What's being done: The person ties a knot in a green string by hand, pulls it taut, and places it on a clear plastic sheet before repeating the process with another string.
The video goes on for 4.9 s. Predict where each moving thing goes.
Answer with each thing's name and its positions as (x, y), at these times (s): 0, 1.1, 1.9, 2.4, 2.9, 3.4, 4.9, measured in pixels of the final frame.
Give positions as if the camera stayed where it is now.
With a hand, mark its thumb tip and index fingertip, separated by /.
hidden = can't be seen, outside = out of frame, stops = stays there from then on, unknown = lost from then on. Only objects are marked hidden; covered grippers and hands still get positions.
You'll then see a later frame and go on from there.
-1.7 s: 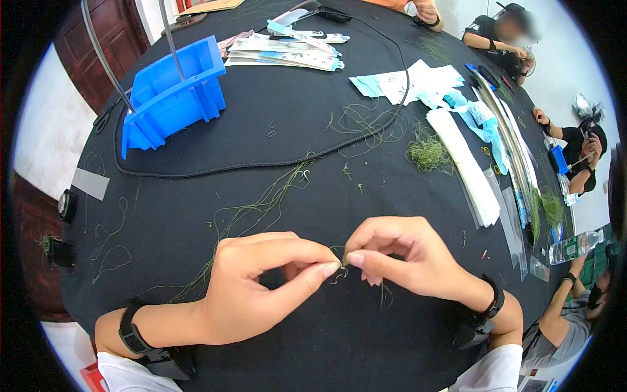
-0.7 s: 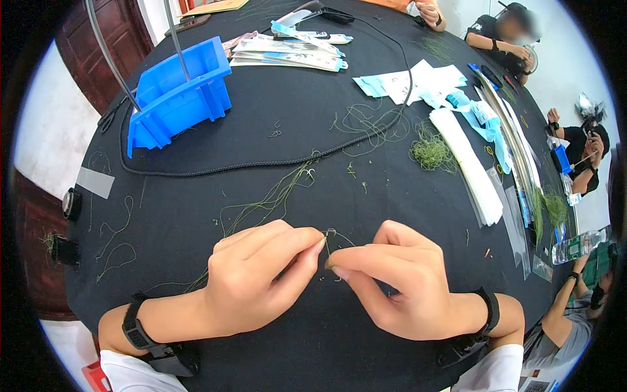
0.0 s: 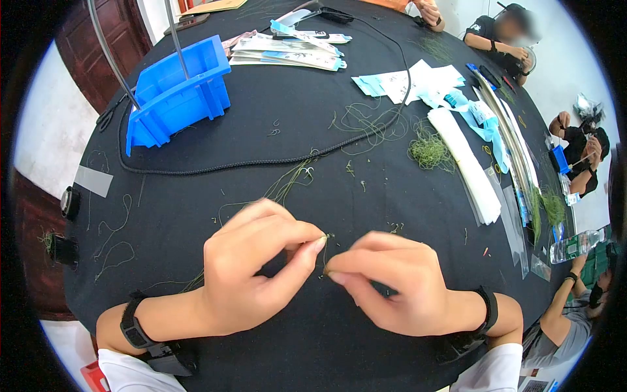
green string with small hook: (325, 250) (336, 255) (348, 258) (336, 257) (331, 258) (346, 266) (356, 273)
left hand: (311, 238)/(317, 233) (319, 269)/(329, 257) (322, 269)/(341, 261) (315, 263)/(328, 253) (311, 258)/(325, 245) (313, 275)/(333, 270) (324, 281)/(342, 272)
right hand: (339, 279)/(335, 269) (355, 258)/(341, 252) (354, 239)/(346, 240) (339, 258)/(330, 265) (342, 285)/(332, 272) (350, 250)/(342, 244) (371, 252)/(358, 241)

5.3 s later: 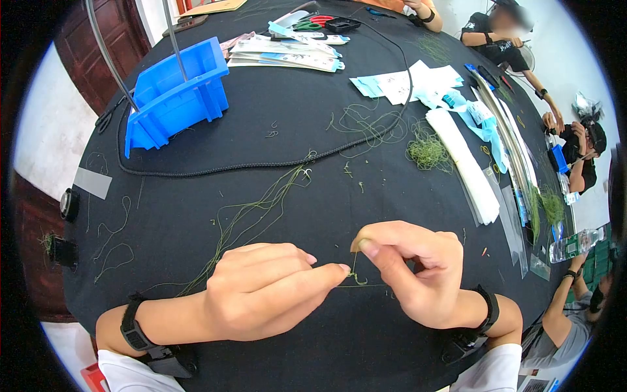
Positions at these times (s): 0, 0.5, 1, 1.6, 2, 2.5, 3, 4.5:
green string with small hook: (354, 271) (353, 274) (351, 269) (338, 260) (338, 258) (338, 252) (334, 247) (340, 258)
left hand: (319, 278)/(337, 269) (322, 284)/(337, 277) (317, 276)/(334, 271) (312, 265)/(325, 255) (314, 263)/(324, 253) (315, 261)/(324, 251) (310, 256)/(318, 246) (315, 264)/(324, 257)
right hand: (371, 243)/(357, 242) (362, 252)/(352, 239) (358, 247)/(348, 246) (350, 262)/(344, 245) (351, 263)/(348, 248) (355, 251)/(351, 241) (351, 266)/(348, 264) (372, 234)/(352, 243)

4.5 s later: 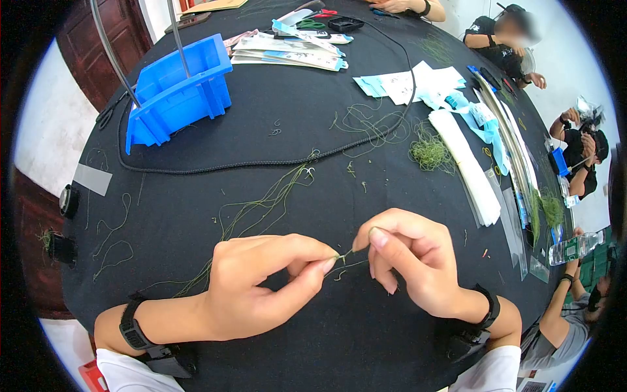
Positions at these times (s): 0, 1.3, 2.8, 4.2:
left hand: (318, 264)/(328, 257) (317, 262)/(323, 257) (332, 274)/(335, 264) (322, 271)/(334, 263)
right hand: (376, 234)/(356, 243) (358, 253)/(347, 250) (352, 262)/(364, 258) (355, 265)/(360, 263)

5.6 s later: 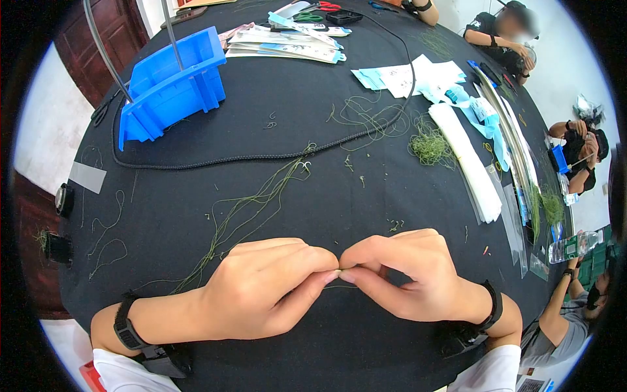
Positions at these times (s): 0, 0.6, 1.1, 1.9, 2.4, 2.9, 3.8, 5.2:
green string with small hook: (340, 271) (342, 266) (341, 262) (338, 256) (333, 258) (337, 254) (331, 247) (336, 256)
left hand: (326, 274)/(331, 269) (323, 270)/(332, 263) (317, 272)/(327, 260) (316, 265)/(320, 262) (322, 256)/(322, 258) (323, 260)/(325, 260) (317, 246)/(321, 248) (315, 264)/(315, 264)
right hand: (351, 273)/(350, 268) (360, 269)/(358, 262) (366, 262)/(365, 255) (362, 250)/(362, 242) (338, 266)/(343, 256) (348, 258)/(354, 253) (344, 262)/(342, 263) (361, 254)/(358, 252)

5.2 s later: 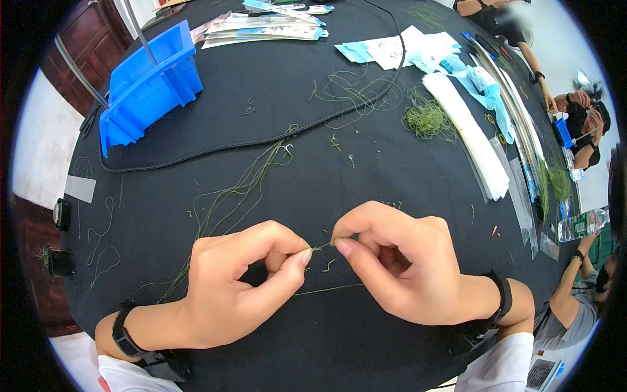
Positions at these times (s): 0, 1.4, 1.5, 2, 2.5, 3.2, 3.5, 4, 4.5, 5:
green string with small hook: (318, 248) (311, 258) (319, 257) (330, 262) (325, 258) (317, 255) (328, 260) (334, 263) (309, 250) (327, 261)
left hand: (296, 258)/(296, 258) (294, 258)/(303, 247) (299, 263)/(306, 251) (305, 271)/(320, 262) (302, 266)/(314, 254) (293, 257)/(306, 246) (301, 268)/(315, 259) (306, 268)/(324, 257) (290, 255)/(298, 243) (296, 272)/(313, 260)
right hand: (347, 245)/(343, 243) (336, 278)/(322, 273) (341, 261)/(329, 256) (349, 229)/(338, 225) (329, 247)/(327, 245) (339, 270)/(327, 261) (350, 233)/(337, 222) (343, 234)/(341, 230) (323, 286)/(312, 276) (348, 262)/(340, 245)

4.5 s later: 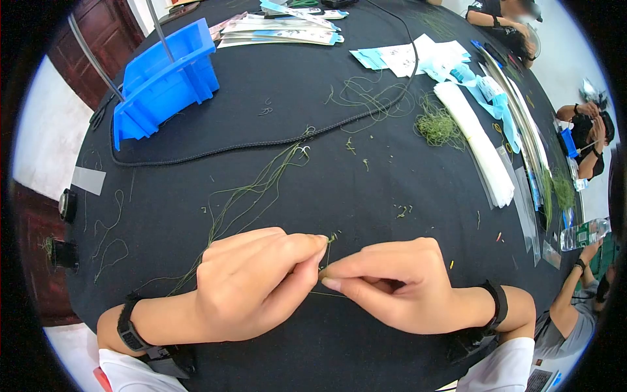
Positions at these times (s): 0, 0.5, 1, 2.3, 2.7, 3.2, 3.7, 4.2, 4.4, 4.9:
green string with small hook: (328, 248) (345, 259) (349, 262) (348, 261) (342, 258) (350, 262) (350, 262) (350, 265) (347, 258) (356, 271)
left hand: (309, 252)/(320, 240) (313, 270)/(333, 258) (309, 275)/(333, 264) (310, 265)/(331, 256) (309, 262)/(326, 250) (314, 269)/(332, 263) (317, 270)/(333, 262) (318, 270)/(333, 263) (320, 253)/(330, 243) (326, 272)/(343, 267)
right hand: (339, 284)/(329, 274) (365, 260)/(360, 243) (353, 248)/(351, 240) (354, 257)/(349, 250) (362, 277)/(348, 277) (357, 249)/(351, 245) (380, 263)/(369, 251) (348, 266)/(344, 262) (336, 271)/(331, 270) (370, 217)/(361, 227)

